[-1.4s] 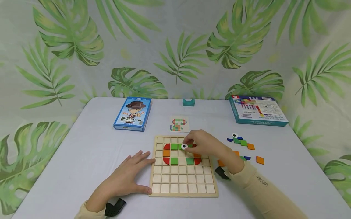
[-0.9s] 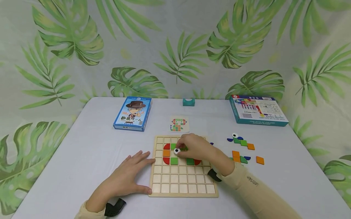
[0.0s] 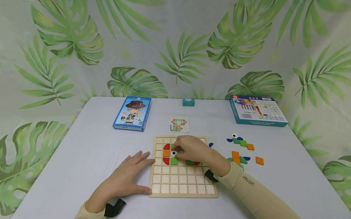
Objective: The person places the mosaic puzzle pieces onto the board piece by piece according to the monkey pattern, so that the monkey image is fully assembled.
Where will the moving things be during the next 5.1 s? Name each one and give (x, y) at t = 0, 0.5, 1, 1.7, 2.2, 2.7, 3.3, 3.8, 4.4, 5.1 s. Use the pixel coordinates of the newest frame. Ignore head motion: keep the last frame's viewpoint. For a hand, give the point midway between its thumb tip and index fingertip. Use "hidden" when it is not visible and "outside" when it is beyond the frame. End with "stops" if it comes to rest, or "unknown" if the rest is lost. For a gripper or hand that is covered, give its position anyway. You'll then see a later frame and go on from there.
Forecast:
white round eye piece: (234, 135) (234, 135) (234, 135) (234, 135) (235, 136) (234, 136) (234, 134) (228, 132) (211, 137) (195, 150)
right hand: (176, 154) (177, 153) (202, 140) (235, 132) (235, 135) (234, 135) (233, 134) (228, 133) (212, 139) (195, 152)

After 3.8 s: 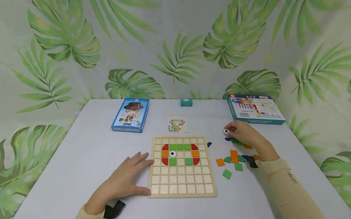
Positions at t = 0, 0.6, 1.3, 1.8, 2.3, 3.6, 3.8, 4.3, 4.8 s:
white round eye piece: (226, 131) (208, 137) (193, 150) (189, 152) stops
right hand: (226, 132) (210, 138) (194, 151) (189, 154) (189, 154) (209, 145) (208, 145) (208, 144) (211, 144)

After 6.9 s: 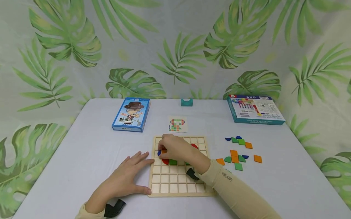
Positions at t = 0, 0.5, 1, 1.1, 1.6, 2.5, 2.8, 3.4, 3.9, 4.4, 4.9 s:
blue semicircle piece: (228, 139) (228, 139) (228, 139) (228, 139) (228, 139) (228, 139) (228, 139) (227, 139) (224, 138) (223, 137) (212, 144)
right hand: (162, 154) (163, 154) (185, 153) (188, 153) (191, 154) (191, 152) (207, 140) (229, 140) (225, 138) (223, 139) (213, 144)

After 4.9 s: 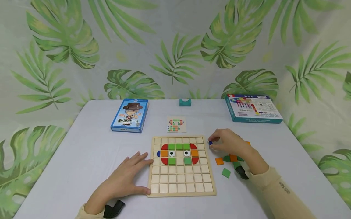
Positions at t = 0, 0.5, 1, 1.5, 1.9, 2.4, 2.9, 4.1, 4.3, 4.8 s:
blue semicircle piece: (211, 143) (202, 153) stops
orange square tile: (247, 144) (247, 144) (247, 144) (247, 144) (247, 144) (247, 144) (247, 144) (209, 153) (198, 159) (183, 168)
right hand: (211, 144) (203, 153) (203, 152) (203, 152) (219, 142) (245, 143) (247, 145) (212, 154) (200, 159) (185, 168)

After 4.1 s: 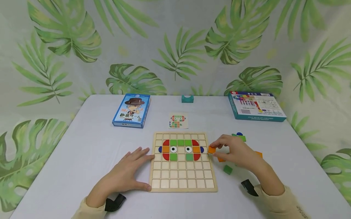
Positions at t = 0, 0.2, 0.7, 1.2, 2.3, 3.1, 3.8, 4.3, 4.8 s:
orange square tile: (211, 150) (200, 156) (185, 164) (183, 165) (182, 162) stops
right hand: (214, 151) (202, 156) (187, 165) (185, 166) (185, 163) (205, 155) (234, 148) stops

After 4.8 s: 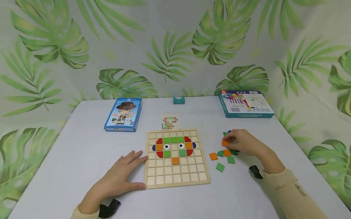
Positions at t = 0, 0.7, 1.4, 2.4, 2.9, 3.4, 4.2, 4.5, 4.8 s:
orange square tile: (225, 143) (200, 144) (174, 158) (168, 162) stops
right hand: (225, 144) (202, 145) (176, 159) (169, 163) (175, 156) (206, 136) (233, 139) (236, 137) (235, 137)

